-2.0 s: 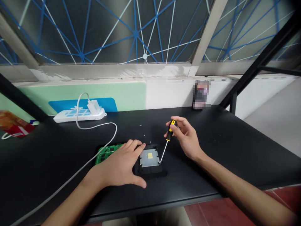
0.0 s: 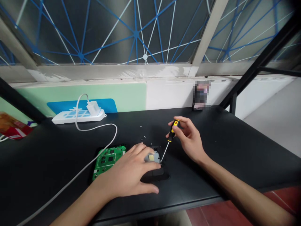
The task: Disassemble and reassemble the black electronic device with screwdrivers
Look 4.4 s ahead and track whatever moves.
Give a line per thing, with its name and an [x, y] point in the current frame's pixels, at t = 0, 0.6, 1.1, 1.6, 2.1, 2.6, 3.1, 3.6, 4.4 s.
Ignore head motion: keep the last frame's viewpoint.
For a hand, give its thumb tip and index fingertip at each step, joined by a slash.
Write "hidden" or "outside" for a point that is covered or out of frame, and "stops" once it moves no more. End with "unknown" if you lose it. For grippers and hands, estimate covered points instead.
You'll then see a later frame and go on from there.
black and yellow screwdriver: [172, 133] [175, 140] [173, 143] [169, 146] [170, 142] [172, 142] [173, 147] [175, 147] [176, 146]
left hand: [160, 193]/[162, 169] [155, 187]/[157, 157] [148, 189]/[151, 147] [151, 190]/[151, 150] stops
right hand: [173, 126]/[174, 119] [182, 140]/[180, 127] [182, 141]/[174, 133] [159, 150]/[164, 138] [165, 149]/[170, 129] [179, 146]/[173, 129] [168, 154]/[172, 135] [164, 147]/[172, 135] [168, 148]/[172, 134]

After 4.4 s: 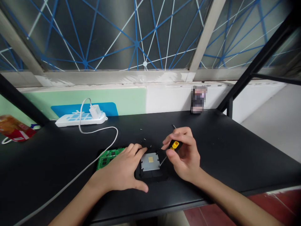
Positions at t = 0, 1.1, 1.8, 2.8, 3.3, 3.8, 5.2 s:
black and yellow screwdriver: [174, 147] [167, 146] [171, 150] [169, 148] [170, 150] [170, 148] [170, 147]
right hand: [166, 149]/[170, 136] [165, 151]/[167, 135] [160, 155]/[169, 142] [171, 152]/[169, 137] [165, 154]/[169, 140] [164, 150]/[169, 138] [164, 151]/[171, 140]

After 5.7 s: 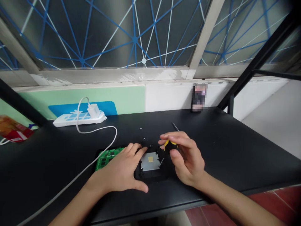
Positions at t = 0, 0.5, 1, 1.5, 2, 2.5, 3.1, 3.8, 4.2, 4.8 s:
black and yellow screwdriver: [169, 146] [169, 147] [168, 147] [168, 147] [169, 142] [168, 130] [161, 135] [164, 133] [162, 137] [161, 138]
right hand: [169, 152]/[170, 139] [165, 150]/[169, 139] [163, 150]/[168, 140] [162, 150]/[167, 138] [165, 147]/[169, 132] [168, 132]/[179, 125] [159, 140]/[169, 132] [166, 135]/[175, 126] [165, 132]/[171, 124] [163, 133]/[168, 125]

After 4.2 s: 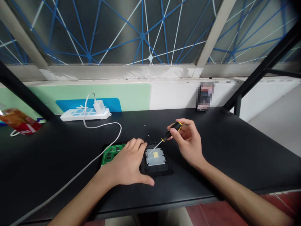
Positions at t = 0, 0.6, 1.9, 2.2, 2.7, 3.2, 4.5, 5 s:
left hand: [155, 185]/[151, 148] [155, 185]/[150, 148] [154, 186]/[150, 147] [149, 175]/[143, 158] [150, 174]/[147, 159] [150, 174]/[146, 162] [148, 169]/[147, 160] [147, 166]/[146, 160]

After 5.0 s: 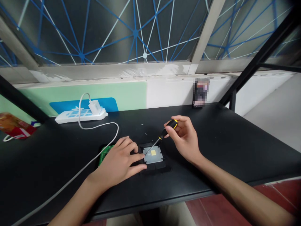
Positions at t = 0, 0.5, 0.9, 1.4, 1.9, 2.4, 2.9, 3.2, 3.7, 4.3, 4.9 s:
black and yellow screwdriver: [165, 132] [164, 133] [164, 133] [160, 131] [144, 135] [148, 135] [154, 139] [149, 137] [151, 138] [151, 134] [149, 134]
left hand: [145, 165]/[144, 158] [145, 165]/[144, 159] [146, 166]/[144, 159] [146, 167]/[144, 159] [146, 167]/[145, 155] [149, 175]/[147, 147] [152, 181]/[149, 145] [152, 182]/[150, 146] [152, 182]/[150, 148] stops
right hand: [167, 128]/[172, 119] [166, 128]/[172, 120] [167, 129]/[171, 120] [160, 135]/[161, 120] [147, 142]/[137, 125] [141, 140]/[142, 124] [148, 141]/[147, 128] [150, 140]/[146, 122] [153, 141]/[146, 123] [154, 137]/[152, 116] [150, 139]/[150, 116]

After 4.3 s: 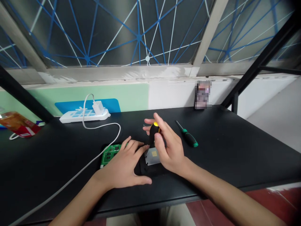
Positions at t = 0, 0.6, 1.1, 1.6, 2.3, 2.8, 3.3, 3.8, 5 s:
black and yellow screwdriver: [153, 133] [151, 133] [153, 134] [153, 135] [152, 136] [151, 138] [152, 138] [154, 142] [149, 133]
right hand: [157, 137]/[154, 115] [153, 138]/[152, 115] [157, 136]/[151, 116] [152, 139]/[150, 125] [155, 139]/[148, 122] [153, 142]/[148, 124] [150, 142]/[148, 125] [146, 145]/[146, 130] [147, 136]/[146, 123]

